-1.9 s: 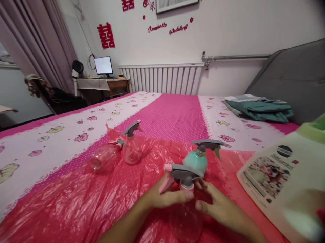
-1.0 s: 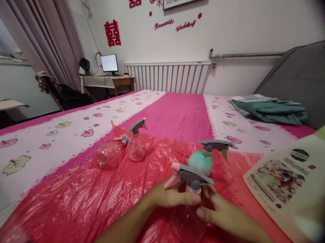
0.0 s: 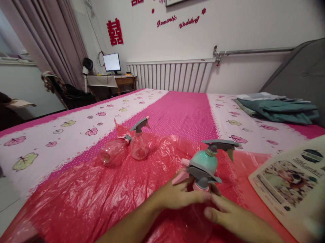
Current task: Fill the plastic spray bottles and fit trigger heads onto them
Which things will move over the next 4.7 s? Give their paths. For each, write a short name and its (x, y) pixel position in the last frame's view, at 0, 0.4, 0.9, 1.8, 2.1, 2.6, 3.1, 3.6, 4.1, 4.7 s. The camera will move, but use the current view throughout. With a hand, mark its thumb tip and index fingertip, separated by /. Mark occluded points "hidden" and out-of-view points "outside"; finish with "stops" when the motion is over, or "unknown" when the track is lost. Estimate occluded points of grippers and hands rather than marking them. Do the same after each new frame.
clear pink plastic bottle: (195, 221) (193, 220) (194, 223) (196, 222) (197, 225) (201, 219) (201, 213) stops
gray and pink trigger head with tube: (201, 175) (199, 175) (200, 180) (200, 184) (200, 184) (203, 182) (205, 180) (200, 174) (201, 173) (206, 174)
left hand: (214, 197)/(216, 188) (217, 196)/(213, 188) (215, 208)/(221, 200) (221, 222)/(214, 191) (218, 225)/(210, 195) (211, 199)/(215, 191) (211, 195)/(210, 191) (208, 189)/(208, 172) (204, 186)/(210, 183) (208, 192)/(206, 181)
right hand: (198, 209)/(184, 186) (198, 205)/(186, 184) (202, 216)/(182, 181) (206, 199)/(191, 179) (204, 206)/(193, 188) (205, 198)/(212, 193) (196, 195)/(194, 181) (195, 191)/(191, 170) (197, 189)/(192, 171) (194, 192)/(189, 173)

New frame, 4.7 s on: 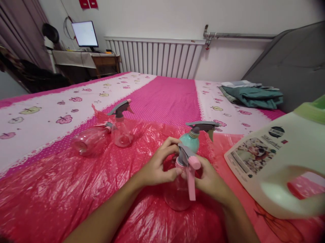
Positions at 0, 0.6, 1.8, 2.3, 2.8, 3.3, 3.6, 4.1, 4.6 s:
left hand: (186, 173)/(185, 162) (191, 175)/(187, 155) (195, 195)/(191, 155) (196, 193)/(192, 155) (195, 191)/(192, 153) (196, 191)/(192, 154) (196, 186)/(188, 152) (191, 174)/(194, 158) (187, 170)/(189, 161)
right hand: (174, 174)/(170, 156) (175, 174)/(174, 164) (181, 178)/(173, 151) (181, 178)/(174, 152) (182, 177)/(174, 153) (180, 173)/(175, 158) (181, 172)/(175, 157) (180, 174)/(175, 159) (179, 172)/(175, 154)

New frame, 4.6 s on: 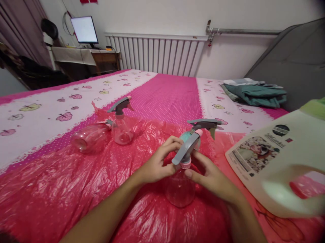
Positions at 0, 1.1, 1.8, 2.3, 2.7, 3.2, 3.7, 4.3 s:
gray and pink trigger head with tube: (186, 148) (187, 147) (186, 145) (185, 145) (182, 141) (175, 136) (180, 144) (181, 148)
left hand: (188, 168)/(190, 159) (189, 168)/(184, 156) (191, 165)/(184, 155) (191, 168)/(184, 154) (185, 159)/(183, 150) (181, 155)/(175, 143) (189, 171)/(181, 150) (184, 172)/(184, 152)
right hand: (180, 170)/(176, 152) (181, 169)/(181, 160) (181, 170)/(179, 159) (182, 168)/(178, 158) (181, 168)/(178, 156) (182, 168)/(178, 155) (181, 168)/(179, 157) (181, 168)/(179, 159)

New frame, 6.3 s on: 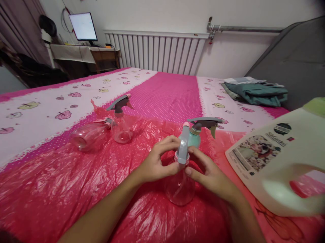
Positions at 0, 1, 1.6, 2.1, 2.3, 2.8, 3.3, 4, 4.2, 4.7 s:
left hand: (187, 165)/(192, 157) (185, 163)/(181, 151) (188, 172)/(190, 159) (185, 169)/(190, 156) (184, 168)/(189, 157) (181, 166)/(190, 158) (176, 166)/(192, 162) (179, 164)/(191, 158) (180, 166)/(191, 154) (182, 168)/(188, 153)
right hand: (181, 168)/(177, 154) (180, 168)/(177, 159) (181, 170)/(175, 155) (180, 170)/(176, 153) (181, 170)/(176, 152) (181, 171)/(176, 152) (180, 171)/(177, 154) (180, 170)/(176, 153) (181, 171)/(175, 153) (181, 171)/(177, 161)

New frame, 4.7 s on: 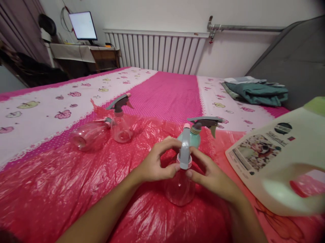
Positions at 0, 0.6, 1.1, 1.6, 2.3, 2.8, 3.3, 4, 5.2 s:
left hand: (182, 168)/(188, 153) (178, 167)/(191, 159) (175, 165)/(188, 162) (181, 166)/(190, 157) (193, 178)/(189, 161) stops
right hand: (181, 170)/(177, 161) (180, 170)/(176, 154) (181, 171)/(178, 153) (179, 171)/(174, 153) stops

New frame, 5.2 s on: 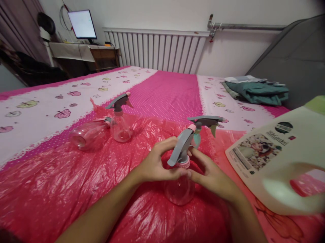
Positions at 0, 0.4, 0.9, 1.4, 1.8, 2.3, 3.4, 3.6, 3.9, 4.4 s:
gray and pink trigger head with tube: (182, 146) (182, 147) (182, 146) (170, 134) (120, 124) (102, 125) (164, 142) (168, 150) (170, 149) (167, 146)
left hand: (191, 177)/(190, 158) (191, 176)/(190, 157) (188, 173)/(191, 158) (179, 155)/(179, 143) (133, 127)/(135, 128) (116, 124)/(121, 130) (169, 143)/(161, 149) (167, 149)/(160, 151) (170, 154)/(166, 149) (168, 151)/(165, 151)
right hand: (180, 172)/(174, 151) (180, 172)/(174, 152) (180, 172)/(175, 153) (180, 170)/(177, 158) (179, 170)/(178, 160) (186, 172)/(183, 162) (188, 175)/(184, 162) (187, 175)/(184, 162) (187, 175)/(184, 162) (185, 174)/(182, 160)

